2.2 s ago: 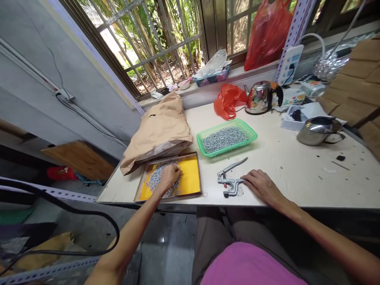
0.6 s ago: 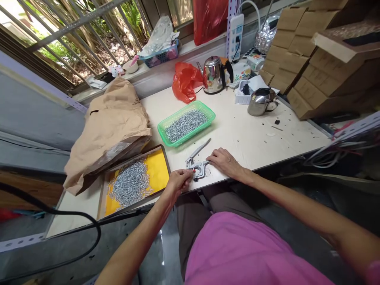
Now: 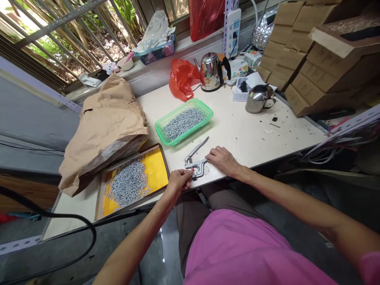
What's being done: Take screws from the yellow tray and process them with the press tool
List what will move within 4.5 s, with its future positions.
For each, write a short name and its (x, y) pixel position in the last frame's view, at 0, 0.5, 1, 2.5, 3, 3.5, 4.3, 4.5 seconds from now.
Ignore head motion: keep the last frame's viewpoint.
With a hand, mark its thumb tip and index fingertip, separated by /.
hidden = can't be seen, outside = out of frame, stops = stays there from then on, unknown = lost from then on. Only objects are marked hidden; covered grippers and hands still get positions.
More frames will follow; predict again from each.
silver metal press pliers: (197, 164) (197, 167) (199, 167) (187, 181) (193, 167) (186, 172) (183, 168) (180, 169)
left hand: (195, 170)/(192, 178) (200, 176)/(194, 183) (202, 177)/(195, 184) (210, 172)/(207, 167) (202, 165)/(198, 165) (211, 177)/(210, 166) (225, 207)/(223, 194) (211, 214)/(212, 206)
right hand: (209, 160)/(209, 160) (205, 149)/(203, 149) (205, 145)/(206, 147) unknown

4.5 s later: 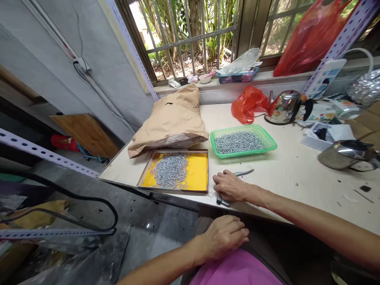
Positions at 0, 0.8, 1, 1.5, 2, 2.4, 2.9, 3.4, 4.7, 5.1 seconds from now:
silver metal press pliers: (234, 179) (224, 183) (224, 183) (224, 183) (231, 186) (242, 185) (244, 185) (244, 184) hidden hidden
small silver screw: hidden hidden (212, 184) (229, 135) hidden hidden hidden hidden hidden hidden
small silver screw: hidden hidden hidden hidden (222, 186) (237, 190) (237, 193) (236, 194) hidden hidden
left hand: (248, 243)/(250, 236) (191, 176)/(194, 175) (202, 173)/(203, 171) (205, 169)/(205, 168) (224, 188)/(222, 184) (242, 190)/(234, 192) (242, 195)/(234, 198) (244, 197)/(234, 200) unknown
right hand: (221, 192)/(221, 193) (218, 192)/(219, 194) (216, 187)/(215, 188) (229, 139)/(230, 131) (244, 195)/(243, 196) (256, 191)/(255, 191) (257, 189)/(256, 192) (259, 190)/(257, 194) unknown

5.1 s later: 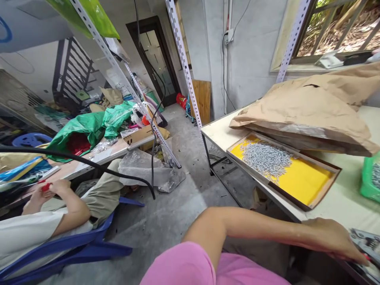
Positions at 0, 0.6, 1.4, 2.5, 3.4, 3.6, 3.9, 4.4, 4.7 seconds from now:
silver metal press pliers: hidden outside (368, 232) outside (366, 226) (366, 225) (378, 233) outside outside
small silver screw: hidden hidden (371, 240) hidden hidden hidden hidden outside hidden

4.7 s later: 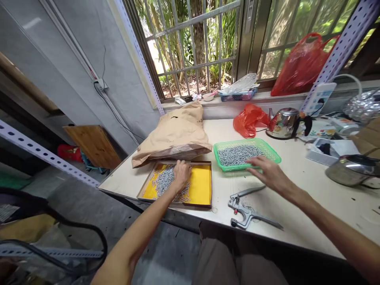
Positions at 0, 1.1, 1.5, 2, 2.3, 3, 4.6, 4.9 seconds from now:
silver metal press pliers: (245, 208) (245, 204) (245, 203) (245, 203) (245, 202) (250, 201) (243, 199) (242, 200)
small silver screw: hidden (225, 200) (239, 208) (237, 209) (237, 210) hidden hidden hidden
left hand: (190, 169)/(189, 170) (227, 198)/(223, 201) (242, 208)/(236, 214) (240, 212)/(235, 216) (239, 213)/(235, 217) (251, 211)/(250, 199) (287, 259)/(278, 227) (289, 265)/(282, 228)
right hand: (248, 168)/(244, 164) (259, 215)/(254, 209) (261, 214)/(256, 209) (262, 213)/(257, 210) (262, 218)/(257, 191) (262, 213)/(263, 202) (234, 214)/(238, 216) (224, 206)/(226, 209)

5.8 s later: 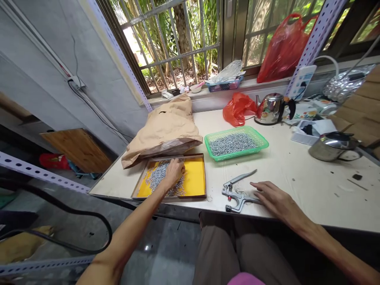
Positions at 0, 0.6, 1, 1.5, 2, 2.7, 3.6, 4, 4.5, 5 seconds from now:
silver metal press pliers: (237, 195) (235, 190) (236, 190) (236, 189) (234, 189) (245, 185) (242, 183) (230, 190) (234, 188) (233, 194)
small silver screw: hidden (200, 179) (229, 196) (231, 198) (231, 198) hidden hidden hidden hidden (225, 135)
left hand: (183, 169)/(184, 170) (204, 180)/(201, 181) (232, 195)/(229, 200) (236, 199)/(228, 203) (236, 200)/(228, 203) (246, 198)/(246, 183) (252, 198)/(253, 189) (271, 218)/(267, 201) (274, 236)/(267, 205) (206, 172)/(206, 173)
right hand: (258, 193)/(250, 184) (244, 193)/(236, 188) (258, 198)/(253, 195) (257, 196)/(253, 193) (254, 199)/(244, 171) (256, 200)/(252, 182) (256, 183)/(255, 181) (235, 184)/(231, 182) (223, 200)/(225, 203) (228, 138)/(225, 138)

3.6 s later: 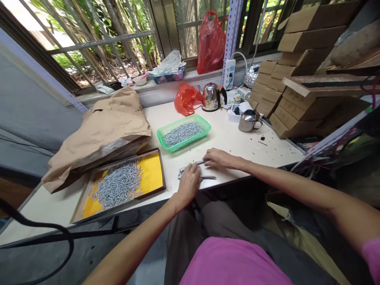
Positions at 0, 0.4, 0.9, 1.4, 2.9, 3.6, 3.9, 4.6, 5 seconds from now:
silver metal press pliers: (196, 169) (186, 178) (189, 175) (188, 181) (189, 177) stops
small silver screw: hidden hidden hidden hidden (170, 179) (184, 185) stops
left hand: (203, 179)/(204, 171) (216, 189)/(214, 177) (220, 202)/(213, 180) (160, 169)/(161, 170) (168, 180)/(169, 178) (185, 185)/(183, 190) stops
right hand: (205, 165)/(205, 163) (188, 172)/(185, 171) (181, 190)/(183, 191) (172, 131)/(170, 132) (197, 180)/(196, 178) (197, 179)/(198, 179) (198, 181)/(196, 176) (198, 181)/(192, 163) (202, 181)/(198, 163)

